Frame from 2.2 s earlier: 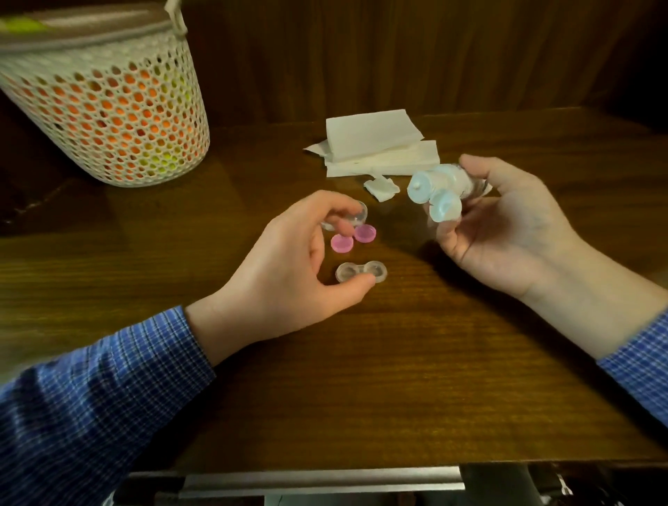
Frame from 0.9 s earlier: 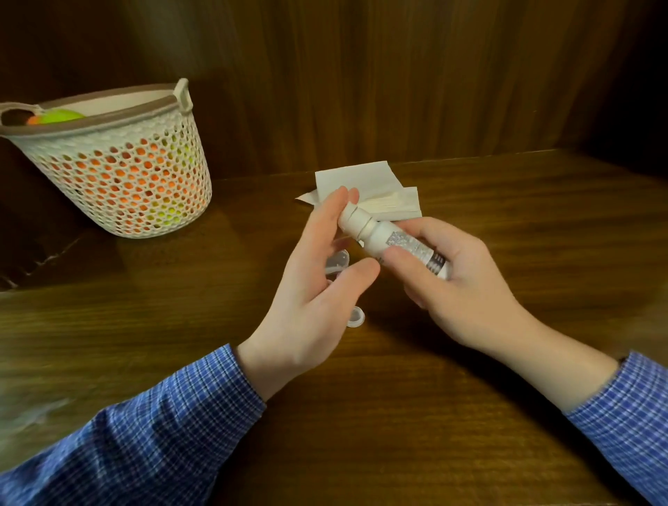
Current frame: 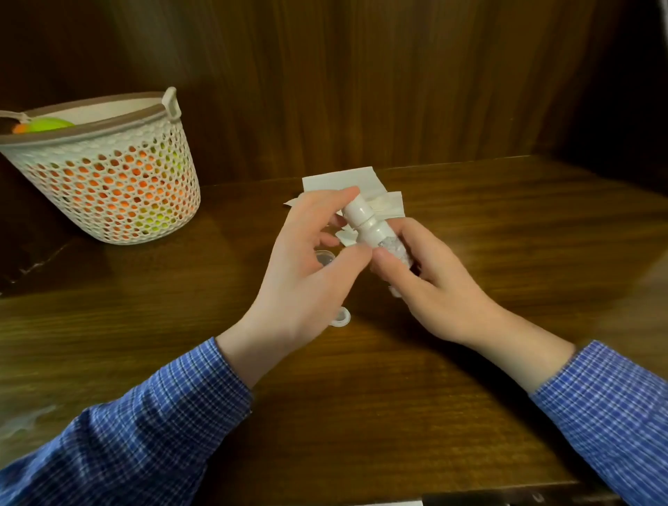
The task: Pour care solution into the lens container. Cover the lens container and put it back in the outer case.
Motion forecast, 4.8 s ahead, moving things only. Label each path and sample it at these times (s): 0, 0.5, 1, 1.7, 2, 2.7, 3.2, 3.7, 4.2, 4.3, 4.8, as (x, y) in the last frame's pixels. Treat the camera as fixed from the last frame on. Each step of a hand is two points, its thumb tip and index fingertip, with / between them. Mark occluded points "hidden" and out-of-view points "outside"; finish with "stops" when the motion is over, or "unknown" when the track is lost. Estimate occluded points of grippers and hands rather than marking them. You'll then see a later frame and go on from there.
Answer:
white care solution bottle: (380, 235) (520, 193) (539, 196) (537, 202) stops
pink round cap: (331, 281) (331, 281) (331, 281) (331, 281) (331, 281) (359, 281) (360, 280) (333, 299) (332, 314) stops
left hand: (366, 242)/(361, 187) (511, 200)/(538, 151) (531, 206)/(559, 138) (305, 294)/(309, 253) (325, 330)/(325, 279) (324, 335)/(325, 279) (321, 329)/(321, 285) (320, 324)/(321, 284) stops
right hand: (369, 249)/(364, 235) (496, 201)/(521, 178) (513, 216)/(568, 192) (341, 286)/(343, 262) (323, 290)/(337, 263) (353, 292)/(336, 265) (358, 290)/(344, 278) (333, 308)/(337, 300) (332, 327)/(334, 320) stops

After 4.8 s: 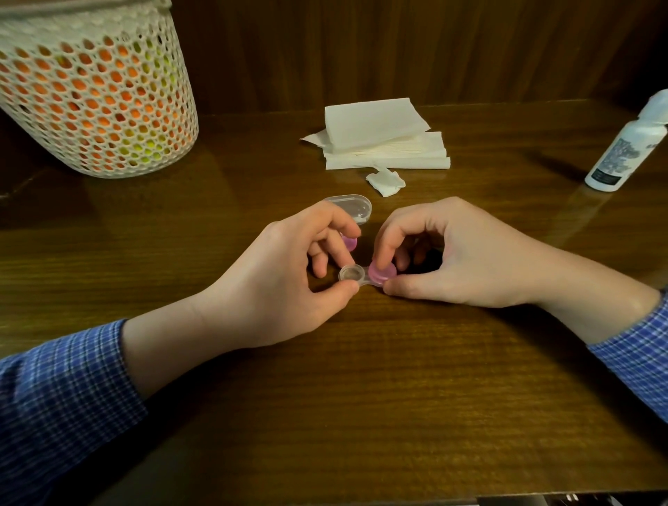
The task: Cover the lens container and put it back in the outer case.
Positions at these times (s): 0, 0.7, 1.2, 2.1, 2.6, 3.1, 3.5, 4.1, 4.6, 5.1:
pink round cap: (382, 272) (381, 273) (381, 273) (379, 274) (379, 274) (374, 274) (373, 275) (373, 270) stops
pink round cap: (349, 242) (349, 242) (349, 242) (349, 242) (349, 242) (349, 242) (349, 242) (349, 242) (342, 242) (370, 238)
left hand: (362, 282)/(363, 233) (362, 283)/(363, 233) (362, 284)/(363, 233) (362, 283)/(363, 233) (360, 283)/(363, 235) (359, 283)/(360, 232) (356, 284)/(357, 237) (356, 288)/(355, 221) (300, 248)/(315, 224) (305, 259)/(327, 239)
right hand: (381, 290)/(377, 279) (376, 291)/(375, 279) (376, 288)/(374, 284) (375, 289)/(387, 291) (370, 287)/(372, 282) (367, 289)/(377, 286) (367, 291)/(379, 292) (366, 284)/(359, 263) (332, 225)/(351, 223) (339, 214)/(347, 203)

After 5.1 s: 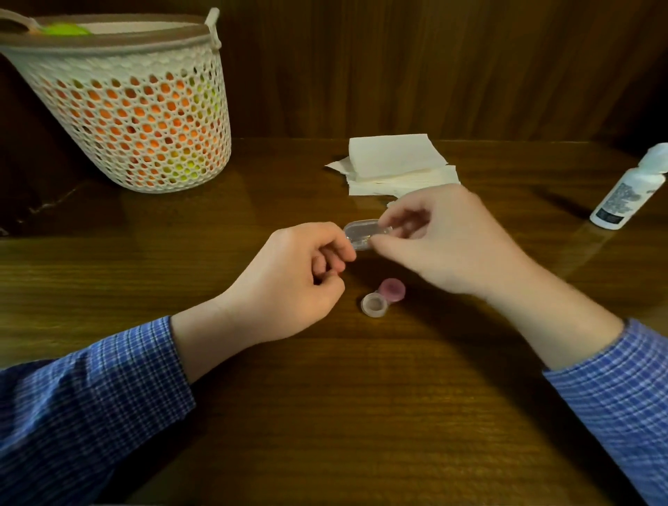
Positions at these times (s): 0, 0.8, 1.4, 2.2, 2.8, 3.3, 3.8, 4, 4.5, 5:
pink round cap: (392, 290) (393, 290) (380, 295) stops
pink round cap: (395, 261) (436, 258) (433, 262) (401, 290) stops
left hand: (333, 277)/(356, 260) (375, 297)/(418, 242) (384, 303)/(401, 260) (383, 299)/(385, 290) stops
right hand: (368, 238)/(376, 228) (435, 266)/(411, 244) (429, 268)/(415, 257) (399, 300)/(402, 296) (394, 300)/(398, 297) (393, 302)/(404, 305) (382, 301)/(393, 300) (391, 302)/(399, 305) (394, 303)/(399, 305) (395, 305)/(398, 304)

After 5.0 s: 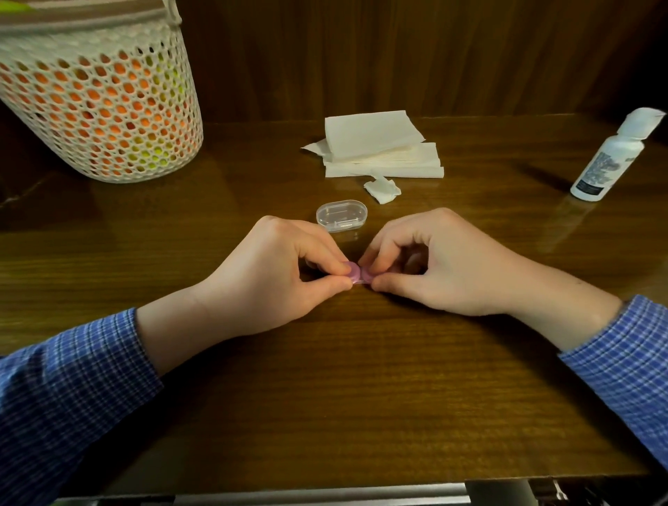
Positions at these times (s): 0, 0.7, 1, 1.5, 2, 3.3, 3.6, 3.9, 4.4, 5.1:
clear hinged outer case: (342, 215) (342, 215) (342, 215) (344, 216) (332, 220) (338, 226) (346, 231) (344, 227) (341, 227) (331, 224)
left hand: (351, 278)/(359, 267) (350, 274)/(357, 266) (350, 276)/(358, 264) (343, 261)/(342, 254) (327, 240)/(323, 199) (325, 245)/(323, 198) (339, 250)/(327, 189) (338, 248)/(323, 178) (337, 243)/(316, 170) (331, 239)/(306, 177)
right hand: (367, 287)/(370, 285) (357, 284)/(361, 283) (355, 282)/(362, 282) (343, 229)/(340, 205) (336, 233)/(330, 216) (339, 210)/(332, 198) (361, 173)/(352, 177) (356, 172)/(348, 174) (358, 166)/(351, 169) (372, 280)/(362, 271)

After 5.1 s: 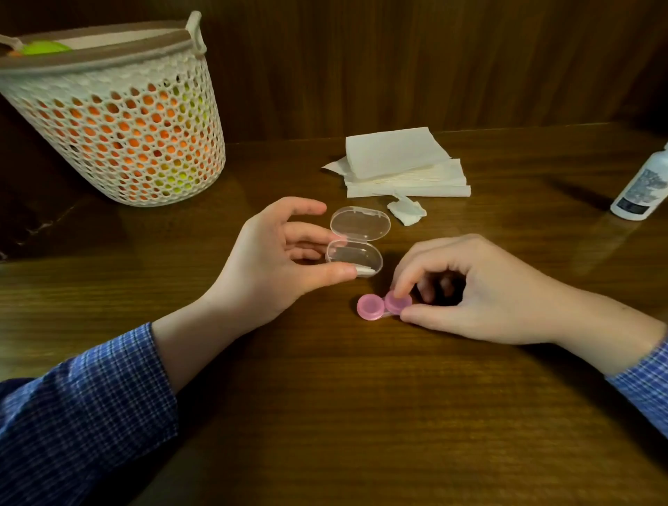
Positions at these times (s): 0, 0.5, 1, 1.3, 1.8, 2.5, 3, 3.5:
clear two-well lens container: (384, 308) (375, 265) (365, 275) stops
pink round cap: (371, 306) (361, 262) (351, 273) (353, 272) (354, 272) stops
pink round cap: (398, 302) (388, 263) (375, 270) stops
clear hinged outer case: (356, 251) (364, 269) (363, 267) (364, 267) (365, 268) stops
left hand: (358, 271)/(330, 203) (371, 292)/(351, 218) (373, 295)/(356, 225) (373, 292)/(358, 234) (368, 288)/(364, 244) (350, 265)/(365, 254) (352, 269)/(366, 256) (357, 269)/(369, 258)
right hand: (401, 313)/(390, 303) (387, 271)/(374, 258) (375, 269)/(363, 268) (377, 269)/(365, 269) (396, 239)/(391, 233) (383, 269)/(371, 261) (381, 271)/(369, 266) (380, 273)/(374, 270)

